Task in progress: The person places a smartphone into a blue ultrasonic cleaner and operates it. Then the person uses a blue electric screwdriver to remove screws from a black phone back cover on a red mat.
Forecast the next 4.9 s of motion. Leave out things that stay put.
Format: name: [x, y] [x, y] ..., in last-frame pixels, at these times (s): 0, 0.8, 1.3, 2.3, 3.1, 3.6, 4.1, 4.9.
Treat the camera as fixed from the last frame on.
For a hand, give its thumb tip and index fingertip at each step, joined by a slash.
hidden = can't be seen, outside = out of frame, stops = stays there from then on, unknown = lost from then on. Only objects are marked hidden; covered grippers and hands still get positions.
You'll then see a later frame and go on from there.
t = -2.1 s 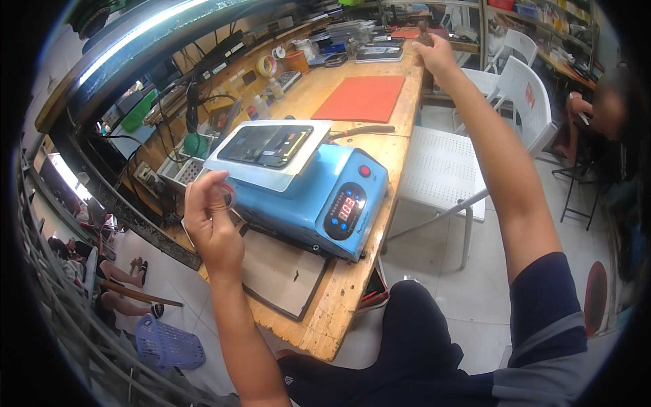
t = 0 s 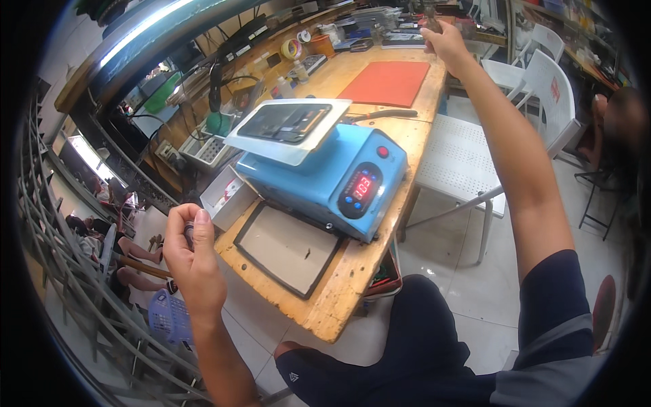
dark wire-wrapped handle: [431, 21] [452, 66] [381, 51] hidden hidden hidden hidden hidden
small round wire spool with red and blue label: [190, 234] [239, 296] hidden hidden hidden hidden hidden hidden
left hand: [187, 216]/[194, 222] [260, 282]/[252, 285] [337, 127]/[320, 122] [293, 111]/[278, 109] [286, 95]/[274, 94] [288, 85]/[275, 86] [313, 44]/[294, 57] unknown
right hand: [420, 29]/[419, 28] [439, 69]/[444, 67] [372, 52]/[371, 50] [355, 52]/[352, 49] [354, 46]/[356, 46] [356, 41]/[358, 43] [425, 21]/[422, 22] unknown

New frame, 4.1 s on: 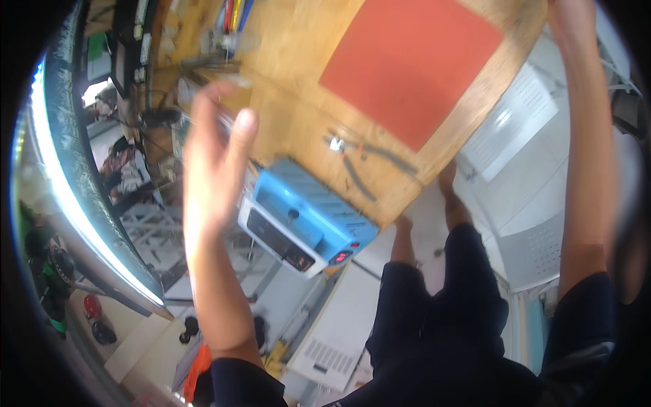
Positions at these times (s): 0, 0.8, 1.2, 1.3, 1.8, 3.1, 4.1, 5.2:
dark wire-wrapped handle: hidden hidden hidden outside hidden [507, 346] [420, 302] [381, 269]
small round wire spool with red and blue label: hidden outside outside outside [516, 389] [499, 333] [381, 310] [395, 281]

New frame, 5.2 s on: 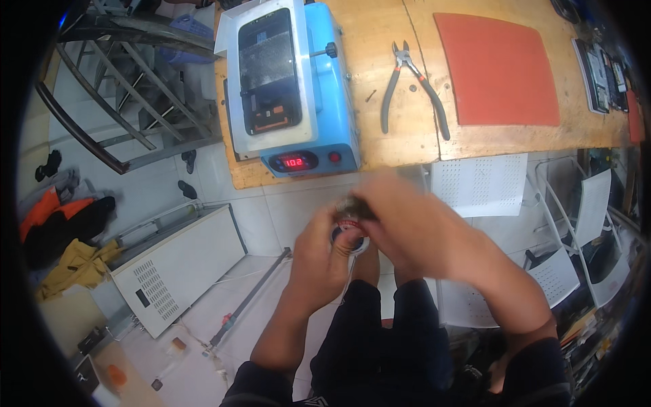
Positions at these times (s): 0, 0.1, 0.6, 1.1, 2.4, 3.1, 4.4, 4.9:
dark wire-wrapped handle: [356, 208] [374, 165] [342, 64] [347, 63] hidden [447, 10] [449, 39] [407, 18]
small round wire spool with red and blue label: [349, 237] [323, 224] hidden hidden [249, 212] [198, 196] [176, 99] [166, 104]
left hand: [358, 228]/[348, 203] [332, 219]/[308, 190] [251, 191]/[248, 176] [252, 185]/[250, 173] [246, 199]/[246, 191] [185, 181]/[195, 174] [187, 92]/[189, 95] [174, 93]/[176, 100]
right hand: [372, 226]/[352, 186] [365, 188]/[353, 142] [339, 85]/[334, 56] [342, 82]/[344, 51] outside [431, 20]/outside [431, 53]/[435, 32] [400, 34]/[399, 12]

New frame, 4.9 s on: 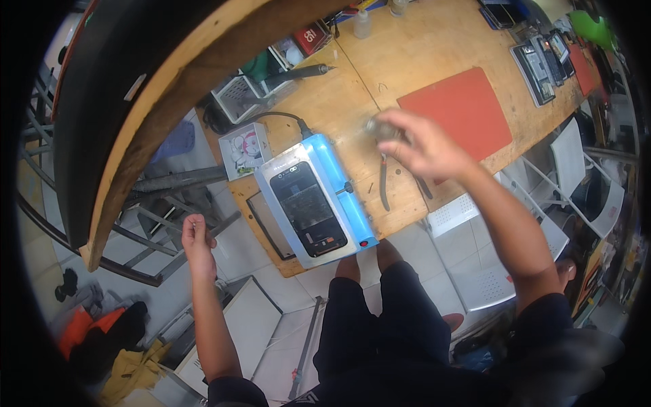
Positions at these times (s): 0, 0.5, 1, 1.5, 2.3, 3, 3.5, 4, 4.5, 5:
dark wire-wrapped handle: [384, 130] [494, 87] [402, 170] [387, 133] [438, 139] [368, 141] [422, 56] [456, 85] [378, 140] [463, 26]
small round wire spool with red and blue label: [194, 227] [287, 245] [178, 205] [185, 207] [197, 211] [209, 223] [219, 232] [220, 211] [179, 213] [263, 224]
left hand: [197, 216]/[201, 221] [301, 236]/[297, 237] [183, 193]/[184, 192] [195, 209]/[200, 214] [206, 203]/[208, 204] [199, 210]/[202, 217] [231, 223]/[231, 224] [231, 201]/[232, 202] [183, 199]/[185, 203] [278, 217]/[277, 217]
right hand: [383, 147]/[377, 125] [483, 90]/[487, 78] [389, 183]/[392, 161] [384, 148]/[379, 125] [426, 149]/[429, 132] [365, 155]/[357, 134] [410, 63]/[414, 44] [441, 93]/[446, 81] [368, 155]/[369, 132] [450, 27]/[457, 18]

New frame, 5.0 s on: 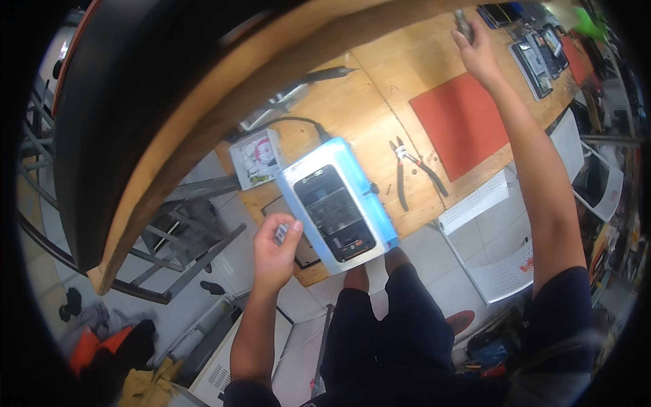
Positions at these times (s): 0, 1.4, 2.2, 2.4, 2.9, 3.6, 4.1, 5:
dark wire-wrapped handle: [465, 27] [550, 225] [510, 253] [525, 246] [549, 250] [530, 258] [521, 255] [491, 294]
small round wire spool with red and blue label: [282, 233] [438, 268] [484, 256] [491, 248] [506, 258] [520, 269] [515, 274] hidden
left hand: [297, 225]/[295, 225] [441, 254]/[439, 263] [488, 253]/[489, 241] [494, 253]/[493, 235] [509, 256]/[508, 243] [519, 269]/[523, 261] [515, 273]/[516, 267] [485, 286]/[489, 277]
right hand: [453, 29]/[458, 19] [552, 230]/[551, 209] [504, 270]/[511, 251] [521, 258]/[525, 244] [549, 260]/[544, 243] [529, 267]/[532, 253] [516, 269]/[525, 260] [490, 292]/[496, 283]

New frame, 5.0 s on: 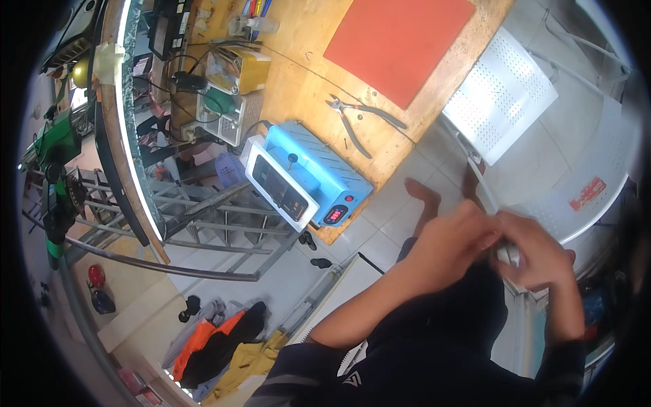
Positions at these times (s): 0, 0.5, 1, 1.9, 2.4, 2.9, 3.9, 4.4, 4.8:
dark wire-wrapped handle: [495, 254] [423, 254] [325, 183] [300, 172] [296, 174] [278, 133] [304, 122] [303, 95] [302, 72]
small round wire spool with red and blue label: hidden hidden [318, 254] [334, 248] [338, 247] [333, 257] [248, 219] [277, 205] [252, 215]
left hand: [483, 241]/[489, 228] [419, 254]/[427, 239] [314, 252]/[310, 244] [330, 247]/[325, 237] [335, 246]/[331, 237] [329, 254]/[325, 242] [242, 215]/[246, 210] [282, 195]/[282, 198] [254, 206]/[258, 208]
right hand: [498, 250]/[500, 237] [436, 269]/[442, 231] [344, 191]/[324, 178] [307, 184]/[293, 170] [303, 183]/[290, 171] [284, 139]/[270, 129] [304, 141]/[301, 119] [310, 9]/[309, 4] [298, 95]/[299, 73]

